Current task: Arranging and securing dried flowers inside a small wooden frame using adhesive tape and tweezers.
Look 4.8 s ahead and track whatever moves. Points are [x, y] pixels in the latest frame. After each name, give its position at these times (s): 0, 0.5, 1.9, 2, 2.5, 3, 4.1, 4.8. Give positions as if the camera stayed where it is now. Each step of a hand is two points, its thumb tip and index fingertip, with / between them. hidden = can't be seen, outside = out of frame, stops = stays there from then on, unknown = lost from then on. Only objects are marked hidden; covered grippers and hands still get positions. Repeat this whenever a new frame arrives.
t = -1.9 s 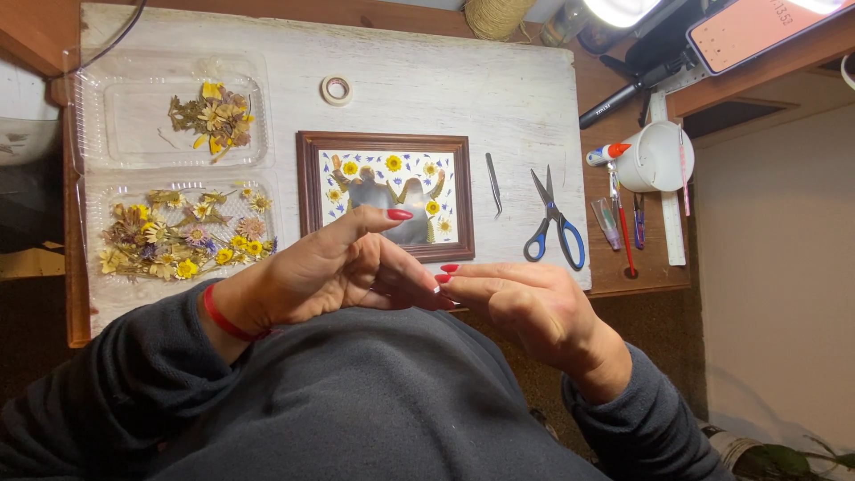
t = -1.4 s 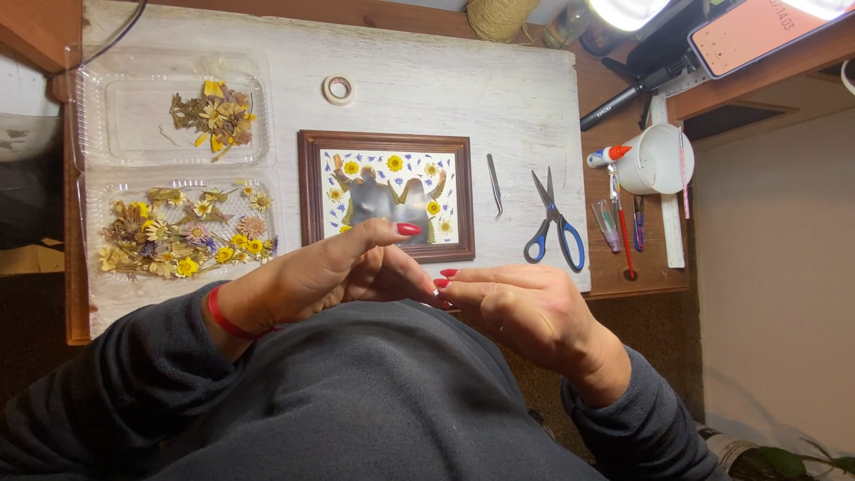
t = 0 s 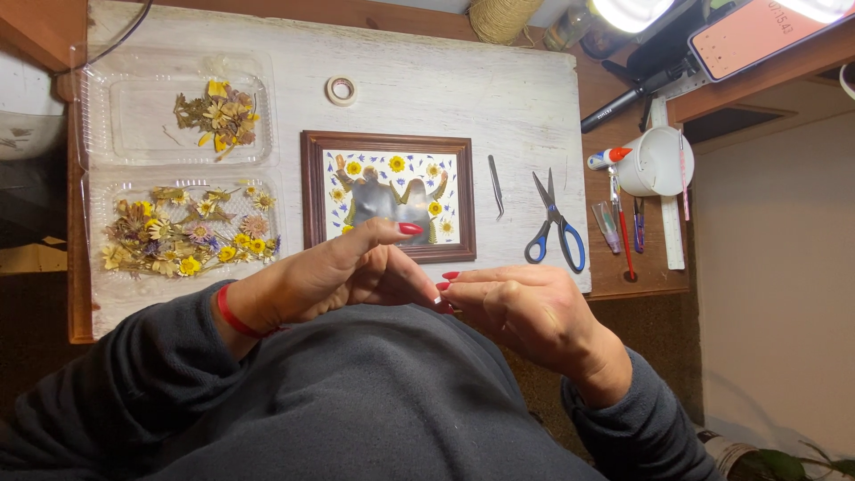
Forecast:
left hand: [398, 223]/[435, 297] [395, 216]/[432, 292] [397, 220]/[431, 294] [401, 225]/[433, 297] [400, 225]/[431, 297] [399, 225]/[433, 298] [420, 308]/[430, 316] [421, 310]/[428, 326]
right hand: [460, 311]/[458, 290] [461, 308]/[460, 295] [466, 312]/[459, 296] [465, 315]/[456, 296] [461, 312]/[456, 295] [460, 314]/[456, 296] [454, 311]/[492, 291] [450, 311]/[499, 298]

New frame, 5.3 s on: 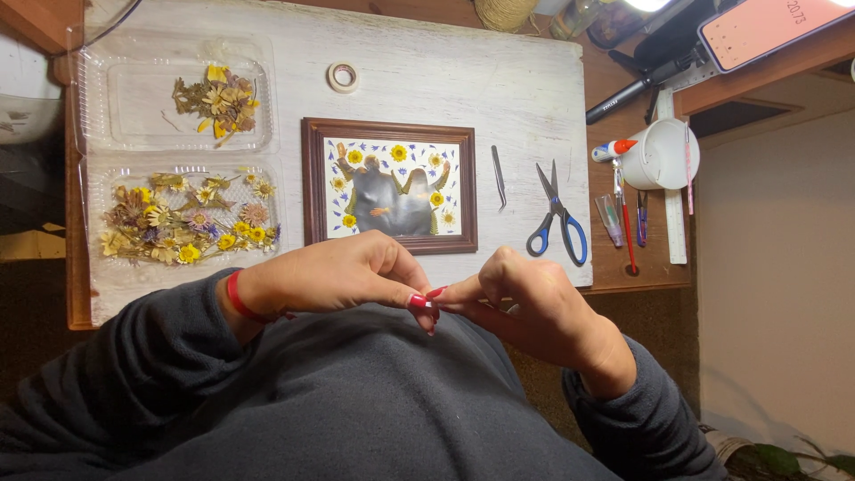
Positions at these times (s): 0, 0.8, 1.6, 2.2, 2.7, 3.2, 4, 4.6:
small piece of white adhesive tape: [429, 303] hidden [474, 230] [478, 245] [482, 254] [483, 263] [482, 266] hidden
left hand: [423, 305]/[430, 321] [418, 262]/[451, 225] [414, 284]/[477, 239] [423, 315]/[485, 246] [422, 325]/[491, 252] [406, 320]/[490, 261] [409, 346]/[486, 250] [368, 284]/[408, 178]
right hand: [455, 305]/[501, 295] [495, 239]/[499, 218] [470, 243]/[487, 237] [481, 243]/[492, 245] [487, 255]/[503, 253] [493, 255]/[506, 255] [488, 259]/[498, 260] [543, 166]/[544, 160]

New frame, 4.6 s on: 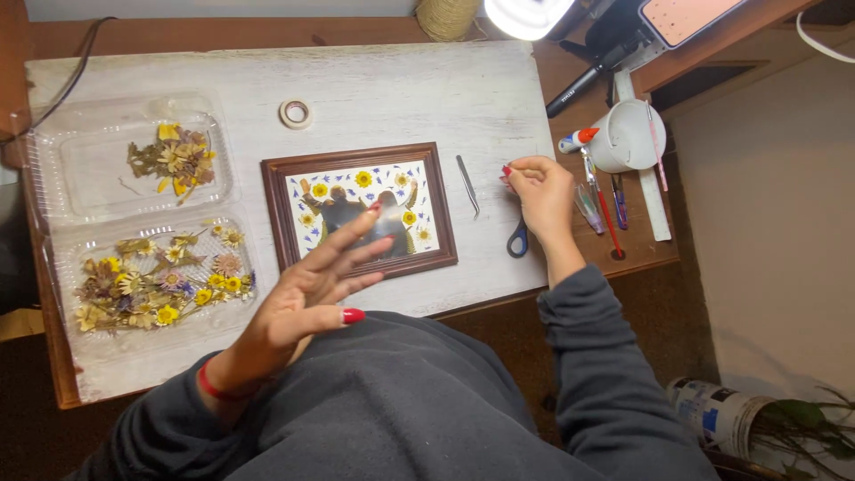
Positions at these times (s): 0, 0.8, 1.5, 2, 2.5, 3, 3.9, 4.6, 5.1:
curved metal tweezers: [469, 184] [472, 176] [471, 171] [450, 179] [441, 189] [433, 192] [429, 195] [433, 196] [438, 195]
left hand: [339, 325]/[365, 213] [347, 278]/[374, 219] [285, 246]/[375, 219] [333, 291]/[395, 237] [338, 298]/[401, 241] [331, 293]/[399, 237] [338, 294]/[399, 237] [347, 298]/[403, 241] [353, 301]/[403, 247]
right hand: [511, 170]/[512, 164] [471, 200]/[488, 192] [477, 200]/[470, 177] [448, 216]/[453, 197] [437, 223]/[444, 205] [436, 221]/[438, 203] [434, 221]/[432, 209] [436, 222]/[437, 213] [441, 221]/[444, 212]

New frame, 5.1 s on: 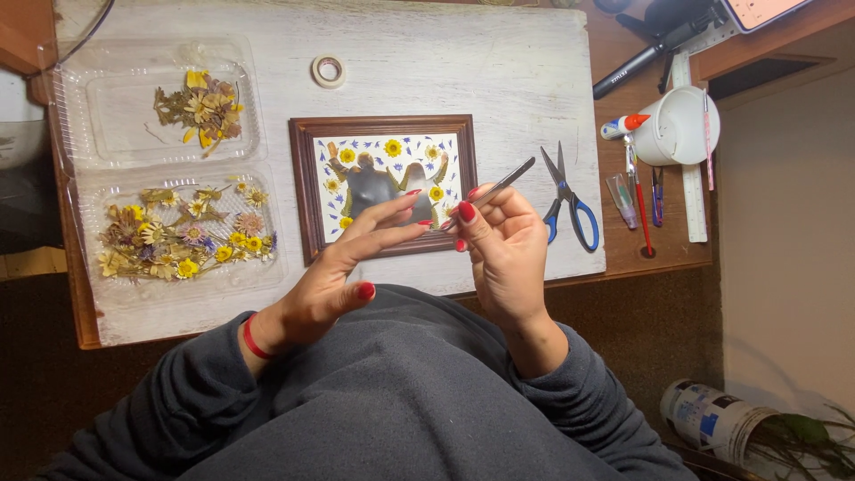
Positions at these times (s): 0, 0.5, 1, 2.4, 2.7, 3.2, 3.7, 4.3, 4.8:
curved metal tweezers: [488, 195] [502, 211] [491, 216] [508, 169] [501, 163] [496, 160] [492, 157] stops
left hand: [369, 291]/[424, 233] [395, 236]/[410, 230] [404, 234]/[417, 226] [423, 168]/[424, 153] [437, 165]/[440, 141] [441, 160]/[444, 143] [441, 161]/[439, 152] [438, 156]/[434, 153] [439, 154]/[436, 142]
right hand: [467, 208]/[471, 198] [471, 217]/[482, 207] [460, 222]/[473, 210] [493, 171]/[496, 165] [485, 165]/[490, 160] [479, 159]/[485, 157] [476, 156]/[480, 155] [471, 153]/[474, 151] [479, 150]/[481, 146]

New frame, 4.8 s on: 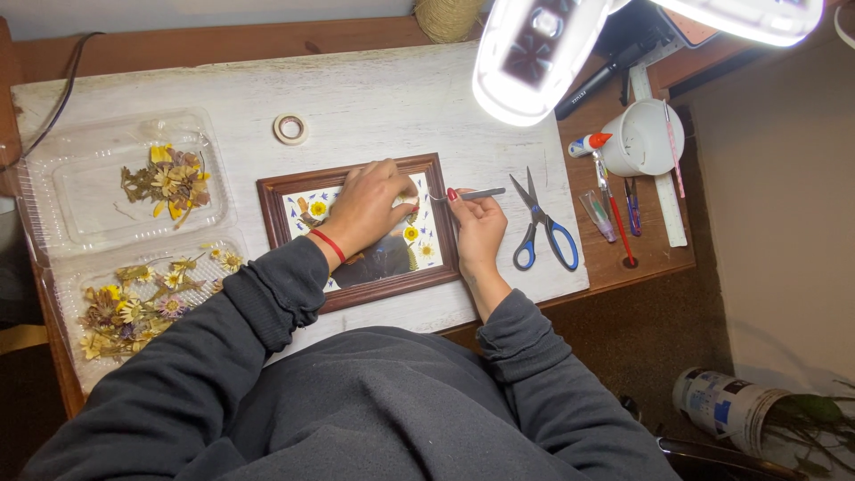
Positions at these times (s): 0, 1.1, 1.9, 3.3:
curved metal tweezers: [468, 196] [463, 198] [454, 202] [451, 202]
left hand: [414, 208]/[411, 196] [418, 206]/[412, 202] [414, 224]/[409, 216] [415, 224]/[413, 218]
right hand: [454, 196]/[457, 191] [450, 198]/[454, 195] [441, 207]/[447, 201] [439, 206]/[446, 204]

